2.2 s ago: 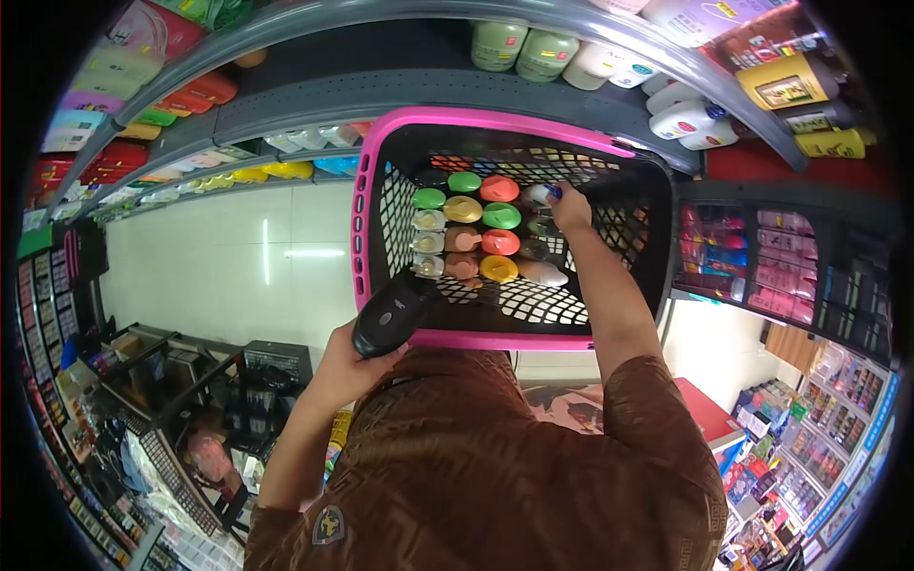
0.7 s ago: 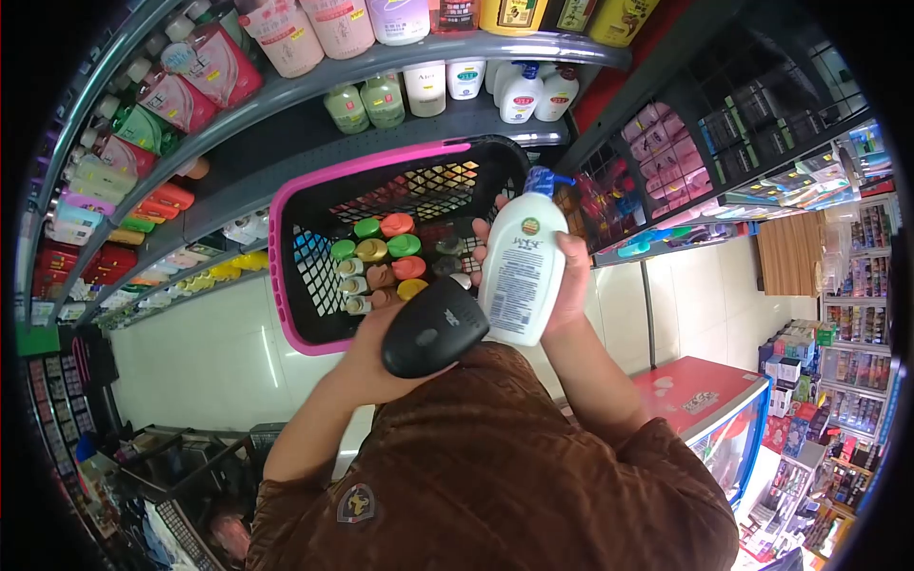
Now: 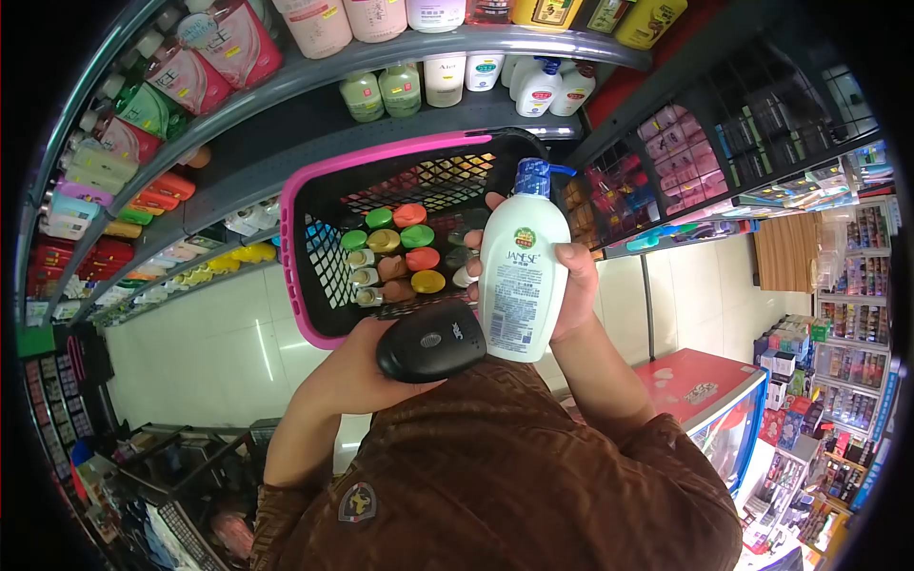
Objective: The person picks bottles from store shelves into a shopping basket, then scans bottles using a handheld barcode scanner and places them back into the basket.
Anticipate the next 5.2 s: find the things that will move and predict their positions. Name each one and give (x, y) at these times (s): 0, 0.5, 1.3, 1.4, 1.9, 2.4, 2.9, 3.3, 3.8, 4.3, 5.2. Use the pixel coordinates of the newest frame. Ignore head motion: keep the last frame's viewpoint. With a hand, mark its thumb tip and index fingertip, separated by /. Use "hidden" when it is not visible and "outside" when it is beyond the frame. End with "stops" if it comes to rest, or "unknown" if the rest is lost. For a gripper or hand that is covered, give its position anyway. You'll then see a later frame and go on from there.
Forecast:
black handheld barcode scanner: (430, 341) (338, 260) (324, 285) (343, 278) (350, 272) (349, 292) (364, 289) (355, 280) (362, 274) (366, 271) (358, 283)
white bottle with blue pump: (523, 271) (410, 267) (384, 259) (405, 251) (494, 84) (485, 86) (489, 87) stops
left hand: (443, 386)/(440, 338) (367, 325)/(367, 256) (338, 331)/(340, 277) (359, 319)/(357, 281) (377, 295)/(371, 262) (380, 306)/(370, 281) (391, 308)/(384, 280) (383, 299)/(375, 271) (389, 292)/(382, 266) (393, 291)/(388, 267) (388, 298)/(380, 277)
right hand: (569, 247)/(490, 199) (438, 206)/(409, 229) (411, 205)/(424, 223) (429, 197)/(439, 216) (505, 72)/(520, 83) (486, 53)/(495, 44) (493, 49)/(500, 43) (484, 63)/(495, 32) (483, 70)/(497, 46) (551, 84)/(553, 92) (499, 67)/(501, 48)

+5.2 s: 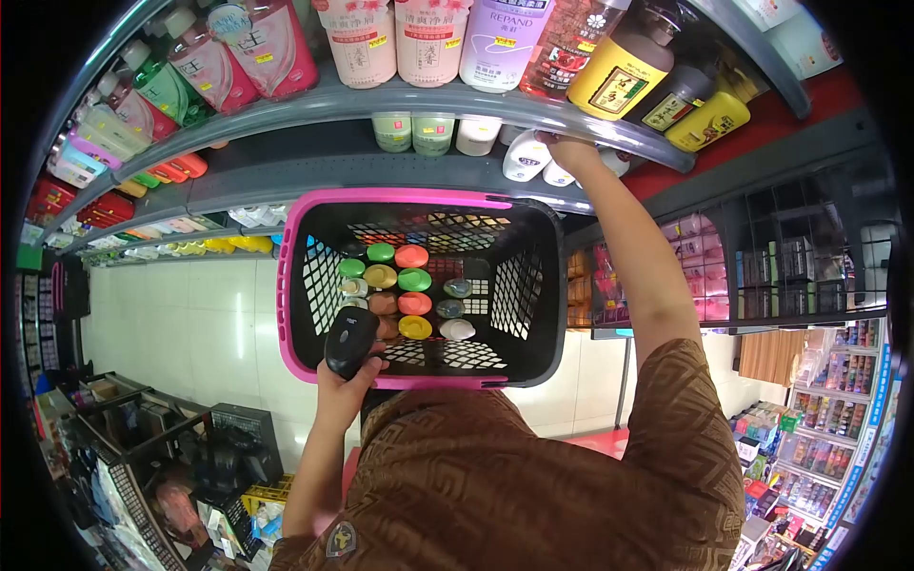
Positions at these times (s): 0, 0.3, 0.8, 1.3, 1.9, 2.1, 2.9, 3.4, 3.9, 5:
black handheld barcode scanner: (350, 340) (349, 339) (347, 341) (349, 343) (347, 340) (351, 336) (349, 338) (352, 339) (303, 342) (282, 350)
left hand: (377, 362)/(372, 337) (376, 361)/(370, 336) (371, 363)/(367, 339) (375, 363)/(369, 341) (372, 360)/(368, 338) (374, 357)/(370, 334) (372, 359)/(368, 334) (376, 361)/(372, 336) (327, 354)/(324, 338) (297, 368)/(301, 355)
right hand: (539, 132)/(547, 112) (531, 138)/(545, 114) (534, 132)/(544, 117) (535, 111)/(543, 97) (538, 110)/(544, 95) (536, 109)/(543, 94) (531, 129)/(543, 109) (531, 135)/(548, 108) (462, 346)/(463, 325) (461, 348)/(466, 326)

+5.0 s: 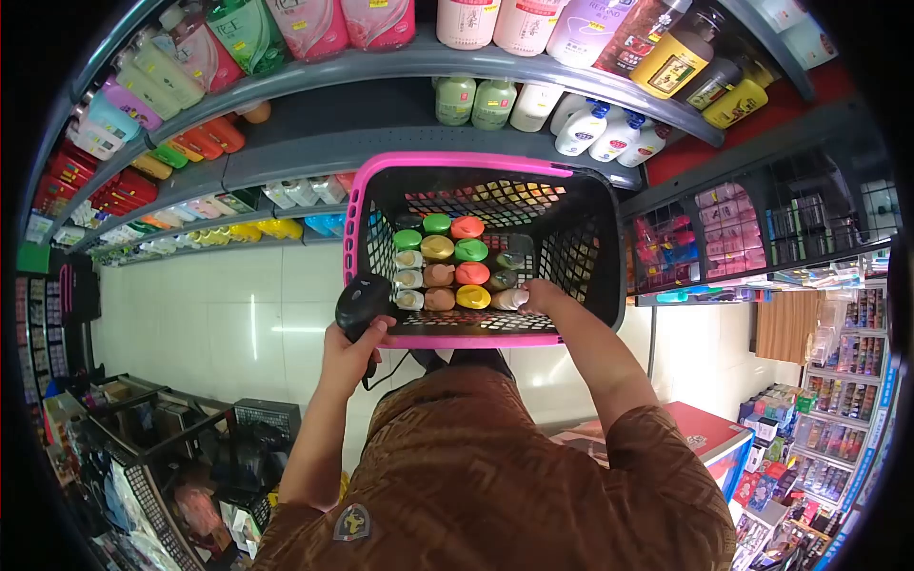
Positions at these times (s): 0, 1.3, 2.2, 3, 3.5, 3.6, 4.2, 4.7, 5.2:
black handheld barcode scanner: (363, 305) (377, 311) (390, 295) (456, 366) (510, 381) (522, 371) (520, 343) (387, 264) (380, 265)
light green bottle with dark pump: (507, 261) (509, 259) (529, 268) (563, 328) (583, 299) (586, 289) (588, 271) (627, 231) (559, 203)
left hand: (381, 323)/(383, 311) (392, 332)/(390, 333) (407, 323)/(410, 304) (464, 405)/(465, 355) (501, 419)/(518, 363) (498, 395)/(511, 348) (514, 373)/(508, 340) (409, 290)/(403, 271) (396, 293)/(395, 280)
right hand: (522, 314)/(524, 293) (511, 264)/(526, 247) (602, 248)/(586, 260) (629, 289)/(579, 264) (634, 253)/(593, 238) (613, 246)/(593, 232) (615, 221)/(590, 218) (659, 206)/(654, 202) (584, 183)/(591, 179)

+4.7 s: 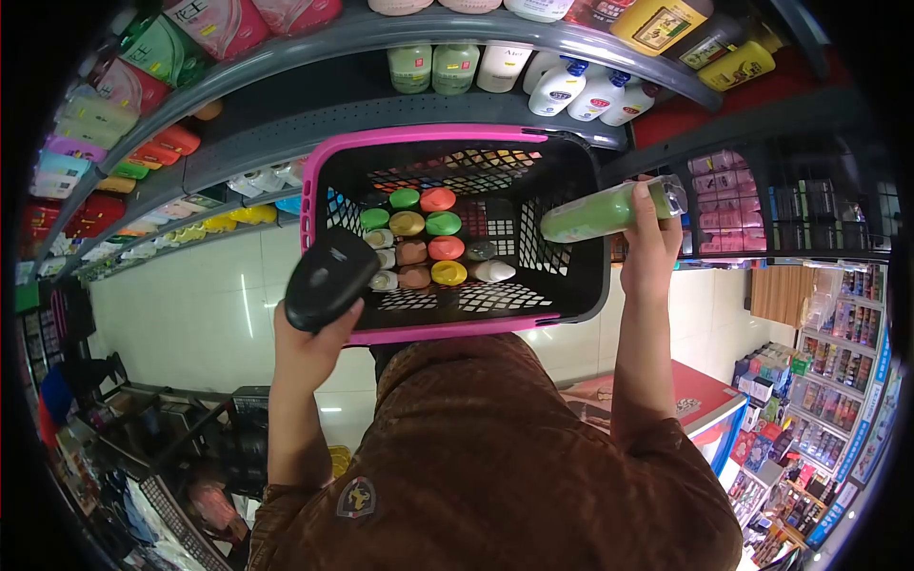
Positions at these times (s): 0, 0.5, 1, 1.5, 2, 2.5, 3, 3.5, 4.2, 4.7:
black handheld barcode scanner: (330, 280) (324, 280) (291, 302) (302, 292) (344, 281) (390, 293) (407, 247) (455, 247) (499, 258) (512, 289)
light green bottle with dark pump: (607, 211) (526, 179) (447, 88) (451, 87) (458, 84) stops
tall cream Aier pump bottle: (493, 271) (493, 271) (493, 271) (493, 271) (493, 271) (485, 272) (566, 264) (544, 255) (580, 253) (564, 253)
left hand: (355, 306)/(347, 284) (344, 309)/(341, 294) (306, 328)/(303, 312) (317, 318)/(315, 304) (360, 312)/(357, 296) (411, 324)/(405, 300) (446, 279)/(438, 254) (491, 306)/(478, 262) (537, 324)/(526, 260) (550, 338)/(543, 291)
right hand: (644, 188)/(639, 179) (554, 159)/(563, 153) (435, 69)/(458, 67) (434, 61)/(466, 61) (483, 102)/(499, 110) (502, 287)/(493, 273) (622, 252)/(613, 229) (614, 162)/(589, 175) (592, 260)/(571, 233) (603, 250)/(539, 233)

